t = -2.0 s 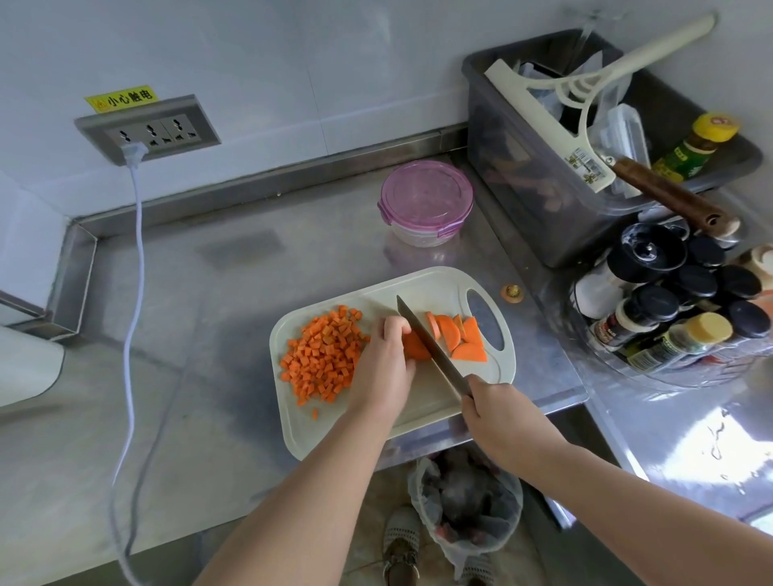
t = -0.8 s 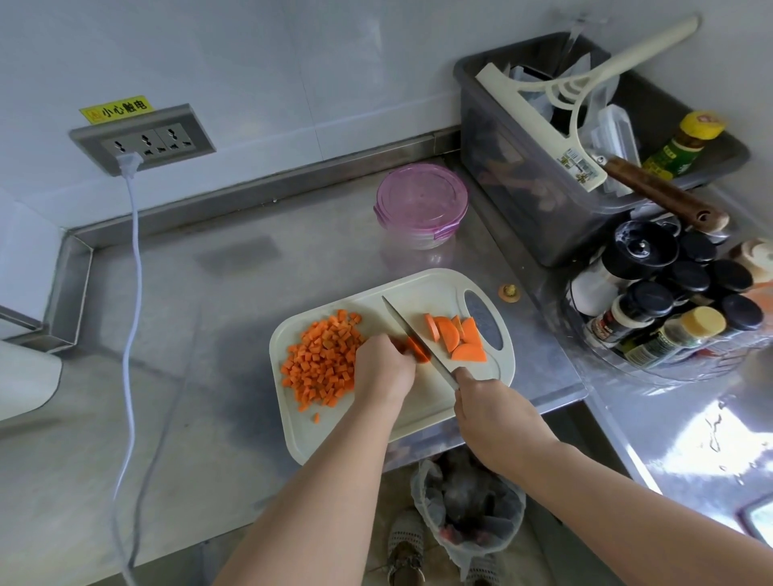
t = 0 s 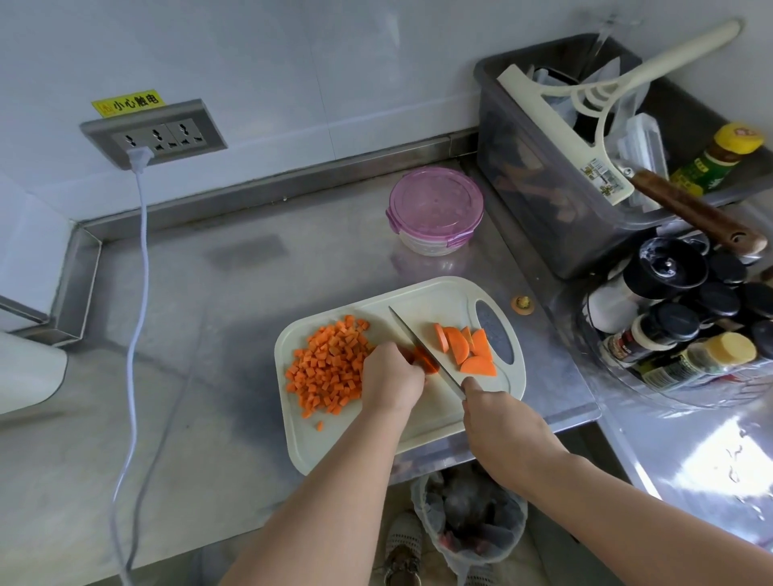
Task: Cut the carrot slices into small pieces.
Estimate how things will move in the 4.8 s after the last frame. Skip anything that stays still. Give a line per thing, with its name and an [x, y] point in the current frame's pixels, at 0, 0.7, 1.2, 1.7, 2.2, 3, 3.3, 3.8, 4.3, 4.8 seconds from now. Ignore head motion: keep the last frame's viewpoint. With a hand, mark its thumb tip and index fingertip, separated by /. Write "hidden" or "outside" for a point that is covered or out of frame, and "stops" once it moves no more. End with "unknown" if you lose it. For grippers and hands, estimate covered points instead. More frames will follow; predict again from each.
kitchen knife: [438, 365] [438, 357] [433, 367] [433, 372] [436, 367] [444, 380] [449, 358] [487, 338] [482, 334] [479, 335]
left hand: [423, 357]/[416, 359] [418, 354]/[417, 359] [412, 359]/[411, 360] [409, 359]/[407, 361] [410, 359]/[409, 360] [437, 320]/[433, 335] [393, 255]/[416, 254] [419, 365]/[435, 317] [429, 363]/[436, 331] [429, 360]/[435, 340]
right hand: [475, 421]/[464, 384] [464, 383]/[465, 391] [473, 425]/[460, 384] [466, 420]/[453, 383] [460, 401]/[459, 389] [469, 405]/[458, 368] [485, 387]/[472, 376] [512, 363]/[510, 361] [507, 360]/[503, 357] [500, 359]/[498, 361]

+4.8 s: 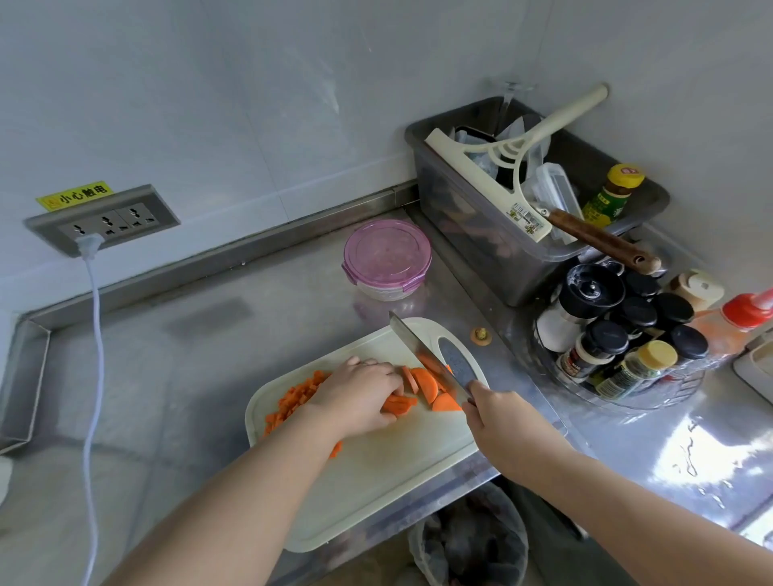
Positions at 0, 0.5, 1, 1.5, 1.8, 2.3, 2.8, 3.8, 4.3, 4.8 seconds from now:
kitchen knife: [443, 373] [424, 409] [417, 422] [417, 415] [417, 415] [420, 419] [421, 420] [418, 418] [413, 429] [414, 432]
stack of carrot slices: [397, 405] [393, 421] [391, 423] [397, 419] [394, 420] [396, 420] [396, 423] [392, 425] stops
left hand: [401, 405]/[405, 384] [401, 420]/[390, 399] [394, 424]/[384, 403] [398, 418]/[391, 405] [399, 419]/[388, 399] [399, 419]/[390, 402] [404, 415]/[393, 406] [402, 421]/[391, 408] [393, 423]/[379, 413] [388, 422]/[379, 408]
right hand: [465, 394]/[465, 396] [451, 430]/[456, 439] [440, 454]/[434, 439] [450, 461]/[437, 430] [449, 458]/[438, 430] [452, 459]/[439, 435] [452, 451]/[447, 438] [443, 444]/[439, 442] [447, 464]/[436, 447] [450, 471]/[432, 451]

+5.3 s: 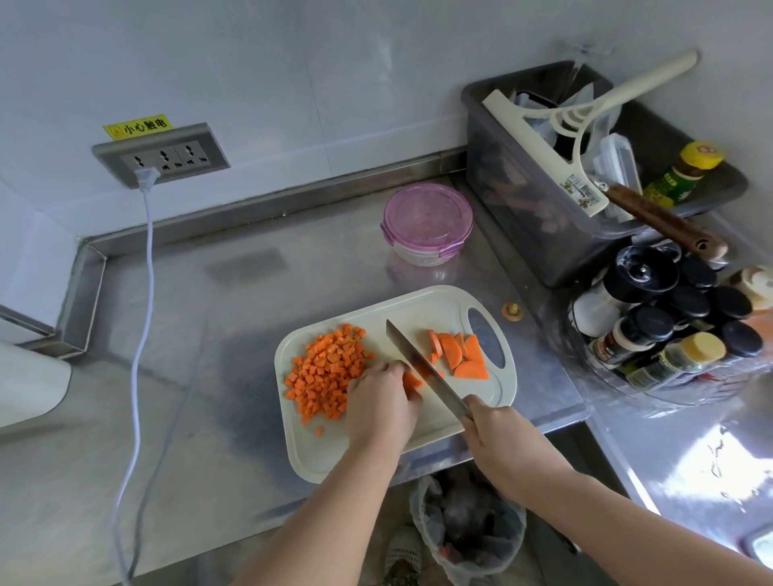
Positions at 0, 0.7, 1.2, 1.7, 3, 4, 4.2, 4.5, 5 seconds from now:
kitchen knife: [437, 384] [432, 393] [433, 392] [429, 399] [416, 384] [476, 328] [484, 326] [493, 334] [479, 323]
stack of carrot slices: [413, 379] [412, 384] [415, 381] [415, 383] [416, 375] [421, 377] [437, 380] hidden hidden
left hand: [411, 380]/[409, 368] [413, 388]/[397, 378] [408, 381]/[400, 375] [408, 386]/[391, 381] [322, 372]/[326, 349] [414, 355]/[416, 337] [451, 367]/[438, 340] [438, 372]/[431, 369] [418, 360]/[433, 340]
right hand: [461, 409]/[458, 411] [458, 423]/[455, 418] [461, 425]/[456, 421] [459, 428]/[454, 429] [454, 399]/[438, 382] [501, 351]/[493, 347] [510, 351]/[506, 362] [516, 357]/[508, 363] [503, 345]/[495, 351]

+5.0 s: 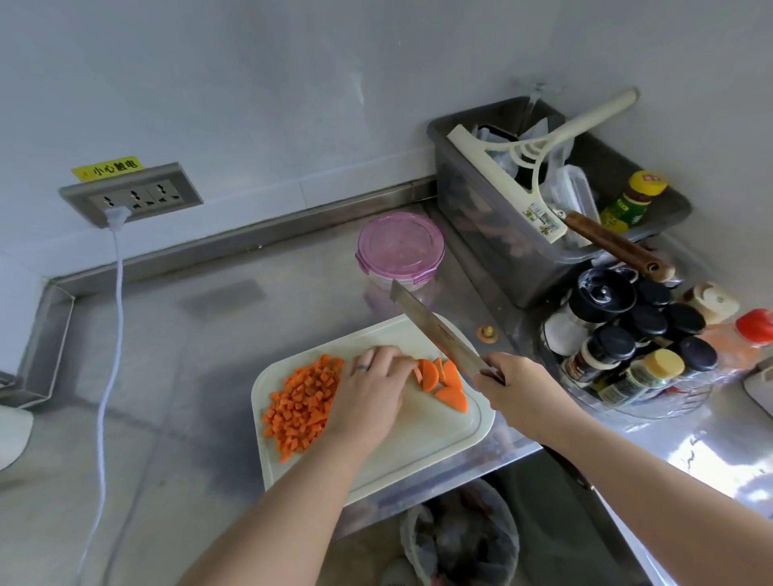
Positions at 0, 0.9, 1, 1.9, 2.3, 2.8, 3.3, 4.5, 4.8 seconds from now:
kitchen knife: [454, 349] [462, 351] [462, 350] [443, 391] [423, 418] [429, 421] [421, 402] [414, 396] [411, 400]
stack of carrot slices: [425, 375] [421, 379] [423, 380] [398, 411] [387, 418] [387, 419] [397, 387] stops
left hand: [397, 389]/[411, 368] [395, 397]/[412, 382] [391, 388]/[428, 363] [398, 419]/[393, 405] [388, 426]/[383, 402] [396, 426]/[374, 398] [399, 395]/[383, 362] [393, 391]/[394, 390] [398, 389]/[393, 384]
right hand: [478, 371]/[470, 377] [484, 373]/[484, 388] [483, 374]/[480, 384] [467, 412]/[472, 425] [448, 437]/[440, 438] [455, 445]/[447, 446] [441, 424]/[438, 433] [445, 439]/[431, 410] [448, 444]/[428, 409]

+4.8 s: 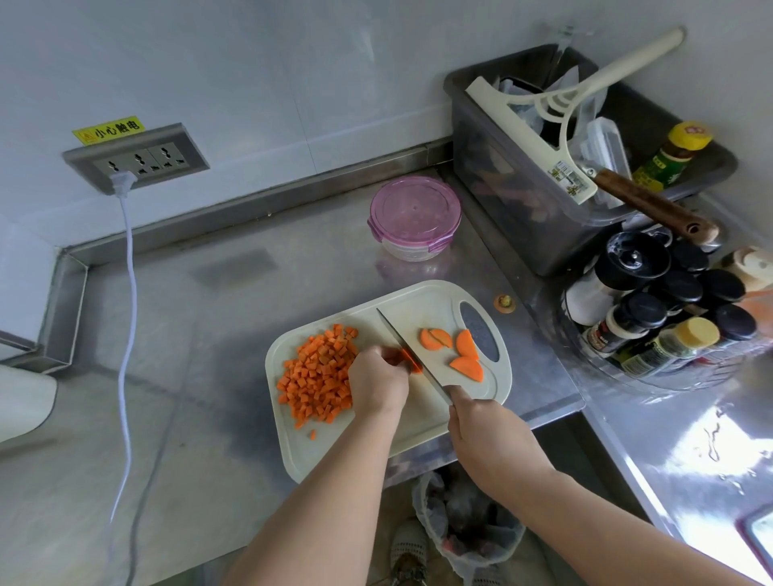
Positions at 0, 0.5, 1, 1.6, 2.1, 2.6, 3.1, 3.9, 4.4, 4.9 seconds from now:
kitchen knife: [425, 369] [425, 367] [423, 365] [423, 361] [419, 367] [418, 371] [426, 368] [461, 340] [452, 364] [437, 370]
left hand: [411, 358]/[406, 353] [412, 357]/[406, 355] [403, 356]/[398, 351] [403, 354]/[398, 352] [402, 355]/[397, 352] [400, 357]/[396, 352] [401, 357]/[398, 354] [403, 355]/[430, 336] [417, 369]/[408, 356] [416, 364]/[403, 353]
right hand: [463, 412]/[442, 378] [457, 401]/[450, 393] [462, 421]/[447, 387] [452, 397]/[449, 396] [452, 412]/[442, 386] [456, 418]/[441, 381] [452, 397]/[447, 400] [488, 367]/[486, 375] [477, 388]/[475, 394] [459, 399]/[454, 396]

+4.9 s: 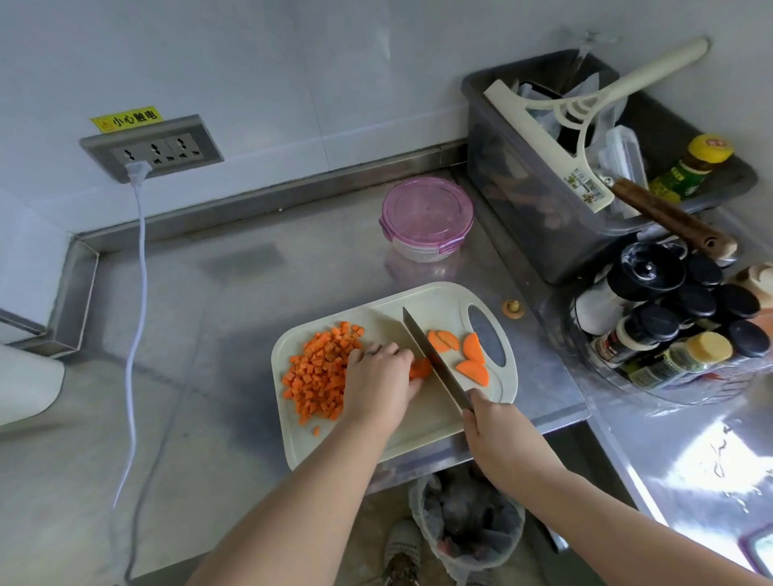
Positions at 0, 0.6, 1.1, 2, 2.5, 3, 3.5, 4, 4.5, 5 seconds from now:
kitchen knife: [443, 372] [442, 369] [446, 366] [436, 375] [431, 367] [430, 374] [426, 374] [433, 368] [426, 378] [423, 381]
left hand: [422, 366]/[410, 354] [419, 366]/[412, 352] [426, 367]/[412, 350] [422, 365]/[409, 362] [418, 365]/[412, 353] [412, 371]/[400, 359] [406, 373]/[399, 361] [412, 371]/[398, 362] [405, 372]/[400, 360] [406, 375]/[393, 366]
right hand: [465, 403]/[459, 399] [460, 405]/[455, 398] [465, 396]/[463, 405] [471, 424]/[458, 390] [457, 409]/[451, 397] [460, 412]/[454, 392] [466, 429]/[449, 395] [456, 399]/[454, 408] [450, 406]/[448, 410] [453, 423]/[444, 399]

